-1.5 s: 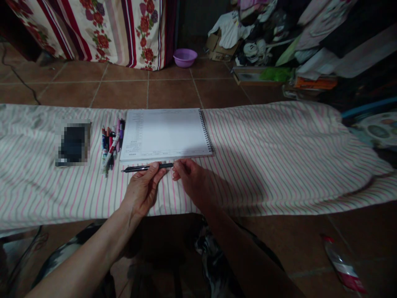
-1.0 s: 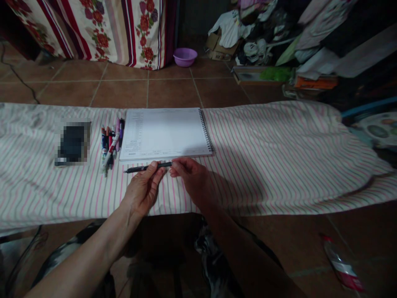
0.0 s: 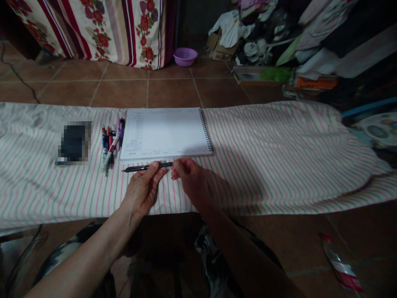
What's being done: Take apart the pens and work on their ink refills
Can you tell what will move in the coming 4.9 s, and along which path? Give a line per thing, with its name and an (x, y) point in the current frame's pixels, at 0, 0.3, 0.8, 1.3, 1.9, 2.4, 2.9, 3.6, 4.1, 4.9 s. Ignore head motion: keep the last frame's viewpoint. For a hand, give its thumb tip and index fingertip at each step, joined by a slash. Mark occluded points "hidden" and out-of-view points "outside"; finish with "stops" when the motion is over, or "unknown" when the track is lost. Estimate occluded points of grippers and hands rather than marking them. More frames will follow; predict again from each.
black pen: (149, 167) (148, 166) (148, 167) (149, 167) (147, 166) (145, 163) (144, 164) (154, 159) (155, 161) (228, 137)
left hand: (157, 165)/(157, 164) (156, 164)/(157, 162) (156, 166)/(158, 164) (155, 164)/(155, 162) (154, 164)/(154, 161) (149, 161)/(149, 158) (163, 163)/(161, 162) (132, 148)/(158, 151) (144, 153)/(157, 156) (170, 171)/(176, 163)
right hand: (175, 161)/(173, 164) (175, 160)/(173, 164) (174, 162)/(173, 163) (173, 162)/(172, 160) (172, 163)/(172, 161) (174, 160)/(172, 157) (168, 169)/(166, 161) (176, 166)/(173, 161) (178, 166)/(173, 159) (207, 140)/(205, 140)

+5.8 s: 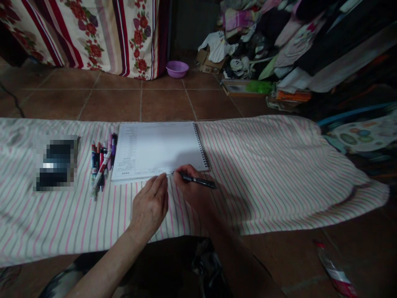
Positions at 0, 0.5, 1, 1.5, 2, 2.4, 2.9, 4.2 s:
black pen: (195, 180) (196, 177) (197, 176) (219, 183) (266, 164) (264, 157) (262, 155) (259, 158)
left hand: (165, 192)/(172, 178) (165, 192)/(171, 179) (166, 191)/(169, 179) (167, 192)/(171, 184) (171, 196)/(172, 189) (172, 197)/(173, 189) (169, 197)/(172, 191) (84, 185)/(83, 178)
right hand: (177, 173)/(177, 174) (178, 171)/(179, 175) (179, 171)/(180, 175) (200, 169)/(201, 164) (248, 163)/(247, 163) (261, 163)/(266, 168) (258, 160)/(265, 163) (133, 183)/(133, 188)

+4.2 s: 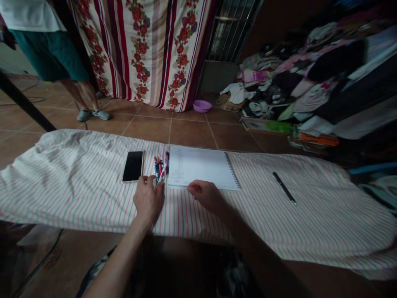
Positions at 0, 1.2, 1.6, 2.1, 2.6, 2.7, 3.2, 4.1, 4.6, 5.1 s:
white pen with red clip: (161, 174) (187, 187) (188, 189) (187, 190) (189, 194) stops
left hand: (160, 183)/(156, 179) (177, 189)/(175, 184) (191, 191)/(193, 187) (196, 193)/(195, 190) (195, 195)/(195, 195) stops
right hand: (191, 188)/(189, 192) (206, 183)/(202, 183) (213, 190)/(208, 189) (211, 192)/(207, 196) (207, 196)/(206, 196) (207, 197)/(205, 194) (209, 195)/(208, 199) stops

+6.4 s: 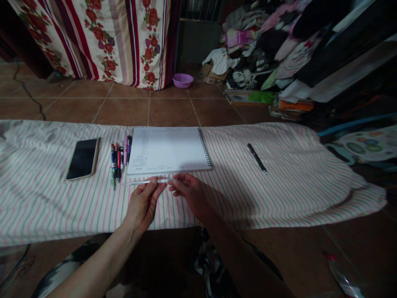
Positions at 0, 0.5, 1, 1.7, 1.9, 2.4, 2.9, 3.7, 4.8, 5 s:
small pen tip cone: hidden hidden (171, 179) (171, 180) (176, 179) (183, 179) (193, 179) (184, 179) (176, 179) (176, 181)
right hand: (173, 180)/(174, 179) (174, 179)/(176, 179) (176, 179)/(178, 179) (177, 179)/(178, 179) (178, 178)/(179, 179) (186, 177)/(185, 177) (194, 181)/(192, 178) (186, 183)/(184, 177) (178, 181)/(176, 180) (178, 183)/(176, 181)

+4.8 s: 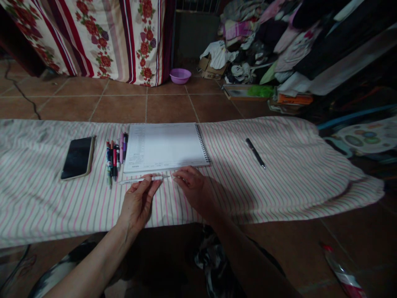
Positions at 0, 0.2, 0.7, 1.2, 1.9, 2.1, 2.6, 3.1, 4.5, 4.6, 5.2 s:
white pen with red clip: (141, 179) (137, 179) (134, 180) (136, 181) (141, 182) (139, 182) (125, 183) (104, 186) (133, 198) (134, 197) (138, 197)
thin ink refill: hidden hidden hidden hidden hidden hidden (156, 179) (153, 181) (145, 185) stops
left hand: (149, 179)/(147, 180) (146, 179)/(144, 179) (143, 180)/(141, 181) (146, 180)/(145, 180) (148, 181)/(146, 183) (147, 181)/(146, 182) (134, 183)/(133, 183) (115, 184)/(114, 182) (144, 208)/(148, 218) (143, 211)/(145, 208) (135, 201)/(139, 192)
right hand: (176, 178)/(173, 177) (175, 180)/(173, 178) (175, 182)/(173, 179) (172, 183)/(169, 177) (166, 183)/(164, 182) (168, 181)/(166, 182) (174, 180)/(172, 180) (171, 181)/(168, 181) (152, 200)/(151, 197) (151, 200)/(152, 198) (171, 180)/(169, 178)

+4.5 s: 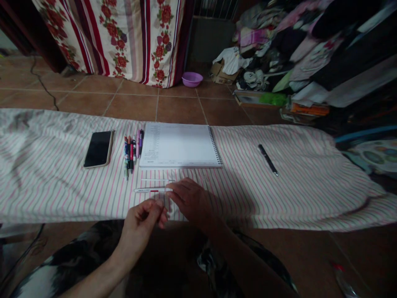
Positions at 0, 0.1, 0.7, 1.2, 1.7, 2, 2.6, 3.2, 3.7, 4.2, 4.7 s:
white pen with red clip: (151, 190) (152, 189) (153, 191) (154, 191) (152, 191) (150, 192) (143, 186) (148, 186) (148, 186) (148, 186) (157, 190)
thin ink refill: (158, 180) (158, 180) (158, 180) (158, 180) (158, 180) (157, 180) (167, 171) (177, 178) (176, 178) (173, 181) (172, 185)
left hand: (163, 200)/(165, 210) (161, 203)/(162, 200) (150, 194)/(154, 186) (156, 193)/(160, 189) (154, 194)/(159, 189) (152, 195)/(157, 190) (146, 190)/(151, 182) (153, 188)/(160, 181) (153, 187)/(160, 181) (155, 188)/(162, 182) (162, 192)/(169, 186)
right hand: (168, 194)/(167, 192) (167, 194)/(167, 192) (185, 177)/(184, 175) (189, 182)/(188, 179) (189, 180)/(186, 176) (171, 184)/(170, 181) (182, 176)/(180, 175) (196, 177)/(192, 177) (196, 178)/(191, 177) (193, 179)/(188, 179) (181, 185)/(177, 181)

